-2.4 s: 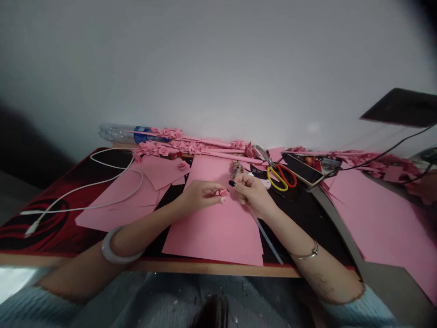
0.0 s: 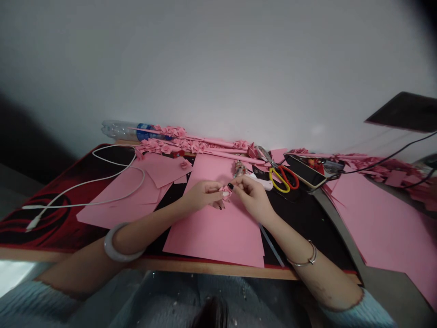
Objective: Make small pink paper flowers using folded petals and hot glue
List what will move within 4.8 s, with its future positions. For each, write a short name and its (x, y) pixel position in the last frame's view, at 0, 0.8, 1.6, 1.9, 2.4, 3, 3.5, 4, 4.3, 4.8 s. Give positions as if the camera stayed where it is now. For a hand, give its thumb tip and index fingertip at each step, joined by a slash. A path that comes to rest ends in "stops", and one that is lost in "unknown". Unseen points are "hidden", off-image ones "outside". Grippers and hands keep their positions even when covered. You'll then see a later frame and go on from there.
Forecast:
left hand: (232, 194)/(228, 197) (229, 194)/(225, 196) (231, 196)/(225, 191) (232, 201)/(226, 194) (230, 201)/(228, 194) (226, 200)/(226, 201) (227, 197)/(228, 198) (230, 185)/(226, 187) stops
right hand: (234, 186)/(231, 187) (232, 190)/(229, 190) (230, 187)/(232, 187) (229, 186)/(237, 192) (235, 181)/(240, 186) (228, 191)/(236, 197) (231, 191)/(242, 195) (232, 183)/(236, 186) (236, 180)/(239, 187) (232, 186)/(233, 188)

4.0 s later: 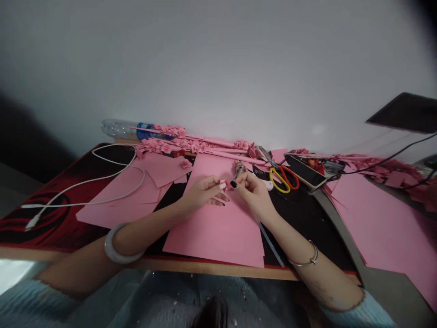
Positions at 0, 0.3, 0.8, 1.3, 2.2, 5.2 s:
left hand: (230, 184)/(226, 187) (228, 185)/(227, 184) (229, 186)/(227, 185) (232, 193)/(226, 191) (226, 198)/(226, 194) (199, 158)/(205, 160)
right hand: (232, 182)/(237, 186) (237, 180)/(239, 187) (233, 186)/(233, 188) (231, 187)/(233, 192) (230, 187)/(239, 193) (245, 171)/(237, 182)

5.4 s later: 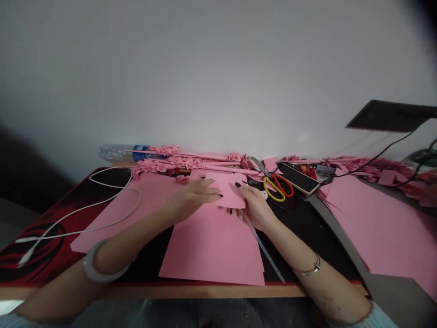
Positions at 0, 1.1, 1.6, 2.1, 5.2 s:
pink paper square: (227, 190) (228, 188) (225, 188) (217, 194) (206, 194)
left hand: (208, 197)/(222, 201) (186, 205)/(211, 185) (171, 196)/(188, 183) unknown
right hand: (236, 185)/(232, 195) (235, 187)/(232, 187) (235, 188)/(233, 187) (229, 192)/(225, 189) (219, 207)/(205, 196)

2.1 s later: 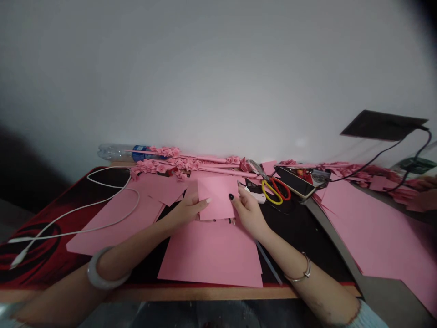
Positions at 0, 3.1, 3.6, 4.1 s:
pink paper square: (217, 197) (206, 196) (209, 197) (211, 198)
right hand: (229, 194)/(225, 192) (219, 210)/(205, 199) unknown

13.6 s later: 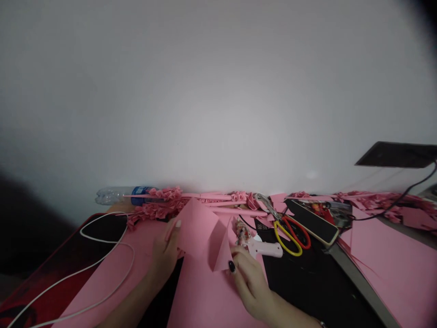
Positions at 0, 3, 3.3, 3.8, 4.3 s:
pink paper square: (224, 248) (210, 246) (217, 257) (218, 254) (220, 251)
pink paper square: (196, 228) (171, 229) stops
left hand: (181, 222)/(190, 217) (210, 245)/(208, 272) (212, 256)/(211, 286) (218, 269)/(209, 290) (218, 262)/(213, 270)
right hand: (235, 266)/(233, 279) (227, 260)/(233, 263) (224, 261)/(230, 279) (226, 251)/(236, 284) (226, 256)/(233, 284)

